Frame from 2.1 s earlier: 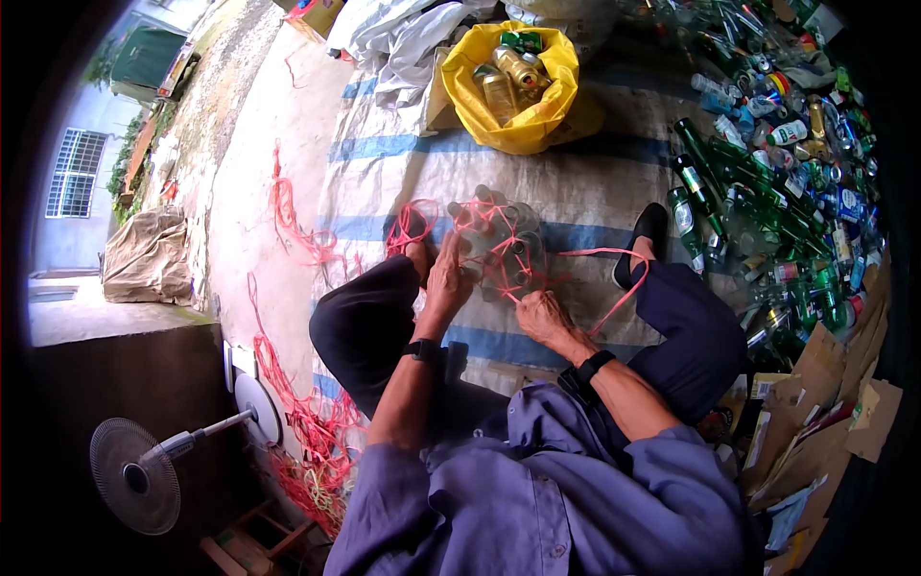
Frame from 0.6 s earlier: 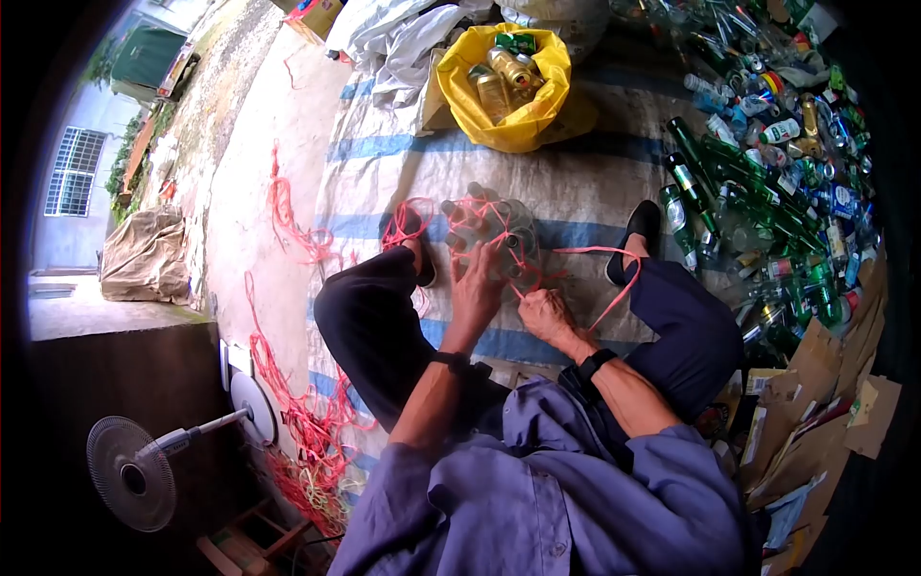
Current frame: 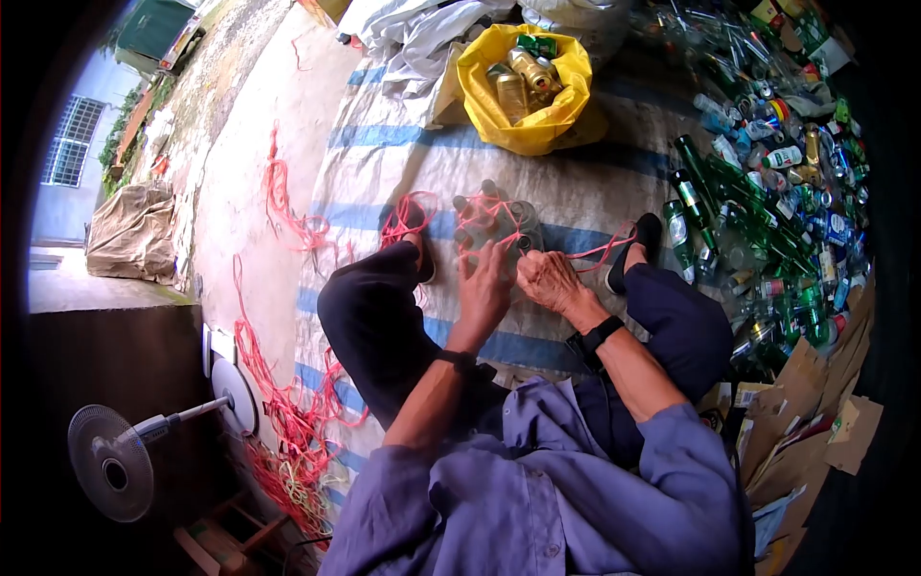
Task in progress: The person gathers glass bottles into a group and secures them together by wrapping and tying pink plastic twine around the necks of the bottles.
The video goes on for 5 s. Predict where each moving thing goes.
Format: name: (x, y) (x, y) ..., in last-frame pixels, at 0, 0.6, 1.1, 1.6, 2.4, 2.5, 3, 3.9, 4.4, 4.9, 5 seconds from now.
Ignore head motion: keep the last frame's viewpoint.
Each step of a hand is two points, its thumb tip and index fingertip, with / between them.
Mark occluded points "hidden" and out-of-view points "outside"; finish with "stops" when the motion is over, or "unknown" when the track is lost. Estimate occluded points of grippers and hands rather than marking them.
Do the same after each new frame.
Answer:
pink plastic tying twine: (518, 246) (521, 256) (526, 258) (529, 261) (527, 261) (527, 261) (525, 256) stops
left hand: (509, 273)/(500, 243) (509, 274)/(497, 240) (512, 268)/(508, 237) (514, 263)/(513, 230) (519, 261)/(518, 227) (519, 261)/(518, 228) (523, 253)/(521, 232) (500, 255)/(496, 251) stops
right hand: (522, 268)/(528, 269) (536, 250)/(542, 253) (534, 255)/(541, 261) (531, 258)/(539, 262) (520, 257)/(527, 263) (521, 259)/(526, 264) (528, 257)/(529, 260) (538, 253)/(544, 258) (539, 253)/(540, 254) stops

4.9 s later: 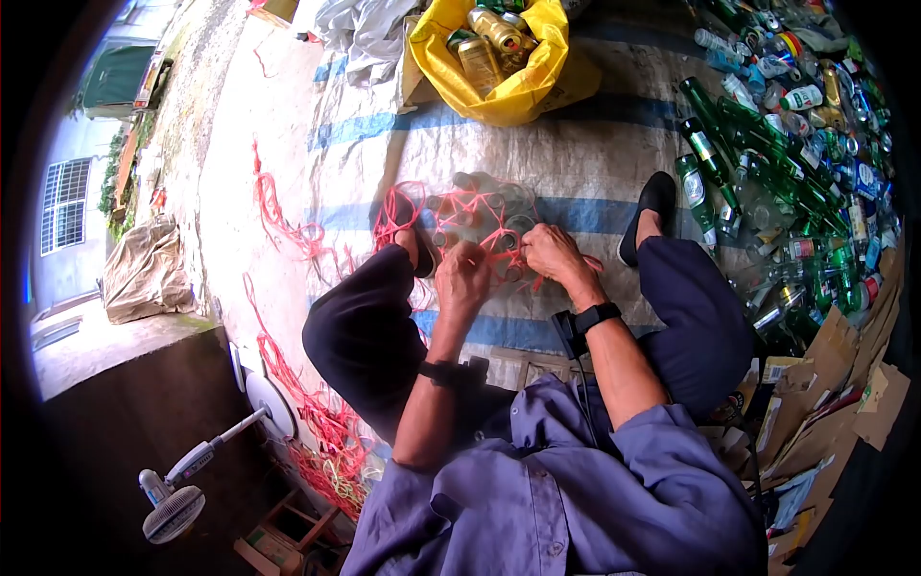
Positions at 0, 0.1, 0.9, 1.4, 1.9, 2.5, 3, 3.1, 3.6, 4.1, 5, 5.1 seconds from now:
pink plastic tying twine: (507, 255) (507, 255) (505, 252) (510, 257) (505, 259) (488, 282) (495, 278) (495, 277) (495, 281) (490, 287) (476, 293) (478, 294)
left hand: (481, 252)/(479, 252) (480, 255)/(479, 253) (468, 240)/(469, 240) (472, 257)/(470, 245) (493, 298)/(455, 255) (452, 296)/(425, 260) (493, 300)/(446, 258) (496, 297)/(446, 257) (492, 296)/(450, 254) (486, 295)/(453, 255) (468, 287)/(450, 248) (467, 287)/(449, 248)
right hand: (529, 246)/(527, 247) (529, 246)/(527, 247) (526, 249)/(534, 252) (533, 259)/(544, 268) (521, 263)/(540, 270) (503, 298)/(515, 302) (511, 287)/(519, 289) (512, 285)/(520, 286) (509, 292)/(522, 297) (504, 310)/(516, 314) (492, 329)/(506, 335) (496, 329)/(508, 334)

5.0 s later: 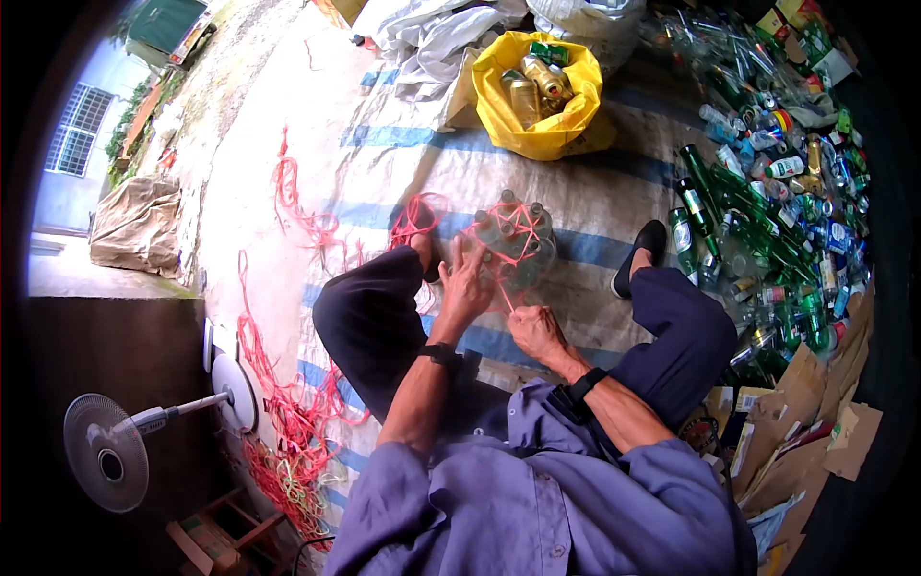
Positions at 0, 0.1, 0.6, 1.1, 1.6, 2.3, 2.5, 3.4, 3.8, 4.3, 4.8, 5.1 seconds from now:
pink plastic tying twine: (502, 281) (502, 283) (506, 285) (502, 281) (499, 279) (493, 280) (492, 283) (488, 267) (480, 263) (481, 266) (483, 272) (483, 274)
left hand: (491, 279)/(484, 240) (491, 279)/(483, 240) (494, 288)/(483, 245) (501, 293)/(498, 275) (496, 281)/(492, 279) (484, 277)/(486, 271) (482, 276)/(484, 272) (487, 275)/(486, 276) stops
right hand: (512, 315)/(523, 322) (514, 317)/(523, 324) (518, 319)/(524, 326) (504, 309)/(514, 316) (507, 289)/(513, 296) (503, 288)/(511, 291) (504, 296)/(513, 297) (498, 255)/(502, 257) (493, 257)/(499, 256) (492, 263)/(504, 261) (482, 269)/(491, 277) (484, 271)/(491, 275)

